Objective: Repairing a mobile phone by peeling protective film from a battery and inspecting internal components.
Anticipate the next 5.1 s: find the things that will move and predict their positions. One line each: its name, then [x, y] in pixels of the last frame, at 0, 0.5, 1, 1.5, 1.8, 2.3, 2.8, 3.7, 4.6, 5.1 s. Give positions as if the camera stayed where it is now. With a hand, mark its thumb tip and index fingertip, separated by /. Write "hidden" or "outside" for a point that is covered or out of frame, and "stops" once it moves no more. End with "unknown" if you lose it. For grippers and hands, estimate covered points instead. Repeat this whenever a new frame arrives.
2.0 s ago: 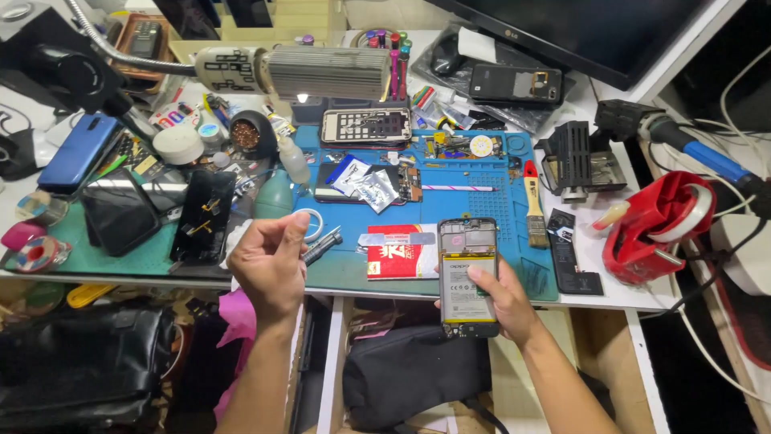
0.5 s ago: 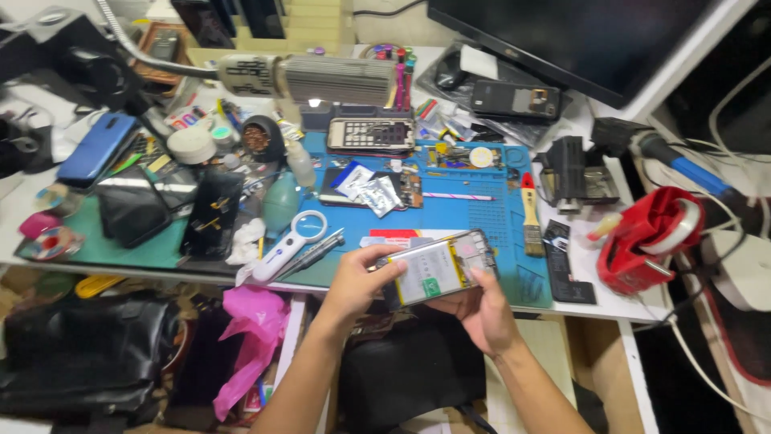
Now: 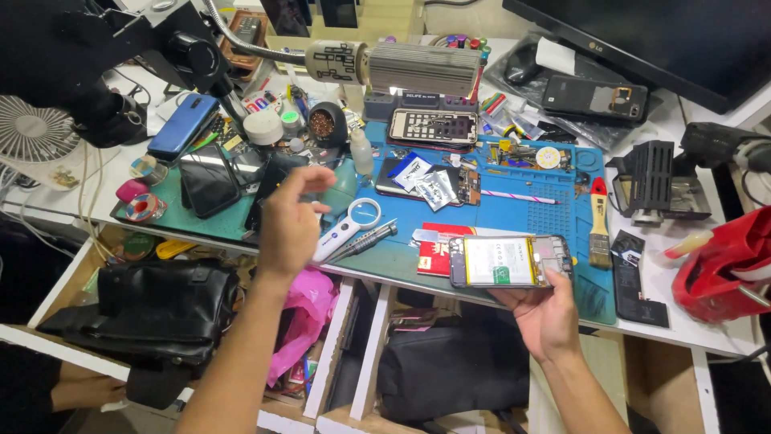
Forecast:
opened smartphone with exposed battery: [510, 262] [506, 265] [505, 264] [507, 264] [509, 264] [505, 267] [504, 271] [503, 274] [499, 266] [495, 267]
gold-handled craft knife: hidden hidden hidden hidden [315, 209] [289, 173] [427, 291] [433, 258] [487, 301] [488, 300]
left hand: [304, 210]/[332, 175] [358, 247]/[362, 240] [318, 218]/[324, 221] [304, 218]/[314, 218] [317, 213]/[309, 221] [298, 187]/[296, 180] [413, 285]/[453, 274] [465, 249]/[472, 235] [514, 277]/[514, 269] [506, 273]/[511, 267]
right hand: [547, 269]/[517, 249] [545, 271]/[516, 252] [544, 271]/[515, 254] [547, 270]/[517, 251] [549, 270]/[519, 251] [551, 267]/[519, 255] [544, 272]/[516, 254] [535, 277]/[508, 254] [524, 277]/[504, 257] [524, 278]/[510, 252]

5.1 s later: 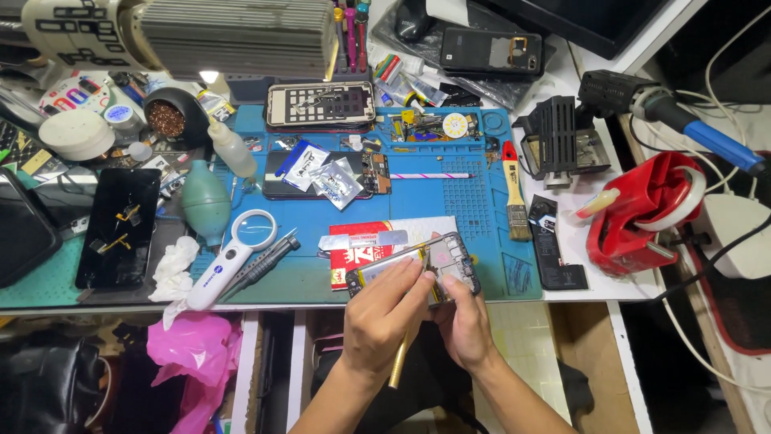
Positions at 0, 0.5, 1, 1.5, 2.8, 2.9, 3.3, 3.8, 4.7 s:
right hand: [447, 276]/[428, 245] [445, 275]/[421, 259] [444, 274]/[420, 256] [443, 274]/[418, 261] [444, 275]/[420, 254] [444, 275]/[417, 263] [444, 274]/[418, 263] [445, 275]/[421, 254] [445, 277]/[425, 252]

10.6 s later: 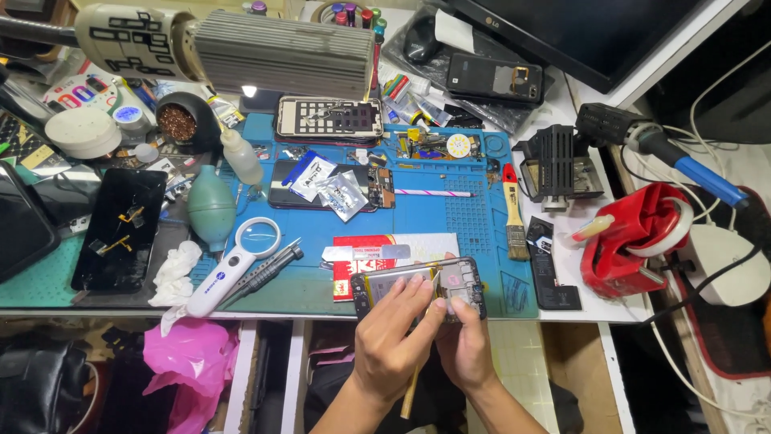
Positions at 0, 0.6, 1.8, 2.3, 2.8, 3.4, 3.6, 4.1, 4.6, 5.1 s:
opened smartphone with exposed battery: [418, 293] [427, 294] [430, 343] [429, 349] [424, 353] [418, 358] stops
gold-handled craft knife: [422, 350] [391, 359] [364, 238] stops
left hand: [435, 309]/[441, 304] [415, 303]/[417, 295] [411, 315]/[422, 309] [404, 314]/[413, 314] [398, 316]/[406, 316] [401, 320]/[405, 322] stops
right hand: [454, 297]/[433, 265] [455, 295]/[435, 267] [440, 307]/[422, 302] [438, 309]/[421, 314] [434, 317]/[416, 330] [429, 319]/[414, 333] stops

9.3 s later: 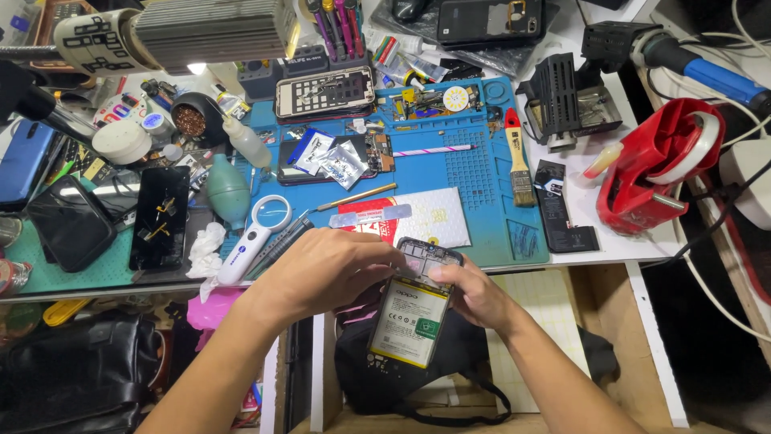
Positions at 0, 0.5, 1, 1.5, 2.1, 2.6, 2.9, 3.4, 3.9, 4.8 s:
opened smartphone with exposed battery: [413, 306] [410, 307] [414, 305] [417, 306] [426, 315] [424, 293] [428, 275] [441, 256] [432, 248] [426, 260]
left hand: [392, 271]/[396, 270] [392, 271]/[389, 271] [398, 264]/[392, 264] [388, 268]/[395, 261] [388, 290]/[401, 259] [403, 308]/[408, 284] [414, 295]/[416, 291] [438, 294]/[432, 273] [401, 242]/[401, 223] [396, 251]/[390, 249]
right hand: [431, 271]/[406, 269] [423, 275]/[405, 280] [424, 264]/[405, 267] [430, 264]/[409, 263] [445, 275]/[416, 258] [444, 252]/[407, 242] [472, 234]/[432, 233] [452, 253]/[434, 231] [427, 253]/[423, 227] [422, 258]/[414, 238]

